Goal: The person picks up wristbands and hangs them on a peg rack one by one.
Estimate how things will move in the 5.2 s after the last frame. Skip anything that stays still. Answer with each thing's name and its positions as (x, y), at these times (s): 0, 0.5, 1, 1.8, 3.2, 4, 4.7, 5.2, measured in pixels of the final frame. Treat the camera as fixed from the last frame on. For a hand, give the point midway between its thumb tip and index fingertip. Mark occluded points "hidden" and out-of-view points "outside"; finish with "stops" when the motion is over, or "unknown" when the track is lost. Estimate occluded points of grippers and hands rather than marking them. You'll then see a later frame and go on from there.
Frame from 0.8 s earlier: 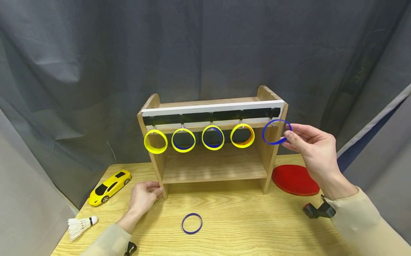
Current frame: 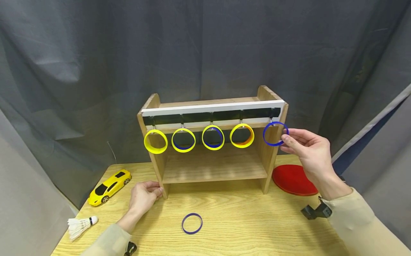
thin blue wristband: (192, 223) (192, 223) (192, 223) (191, 223) (201, 226) (212, 214) (223, 198) (245, 179)
right hand: (287, 134) (289, 135) (254, 167) (203, 214) (210, 215) (222, 203) (234, 187) (257, 169)

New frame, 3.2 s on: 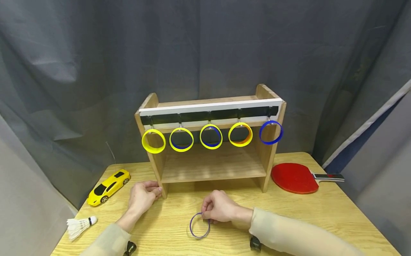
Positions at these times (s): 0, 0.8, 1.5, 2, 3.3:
thin blue wristband: (200, 225) (211, 213) (222, 198) (244, 178) (273, 130)
right hand: (209, 214) (221, 202) (233, 186) (256, 168) (286, 119)

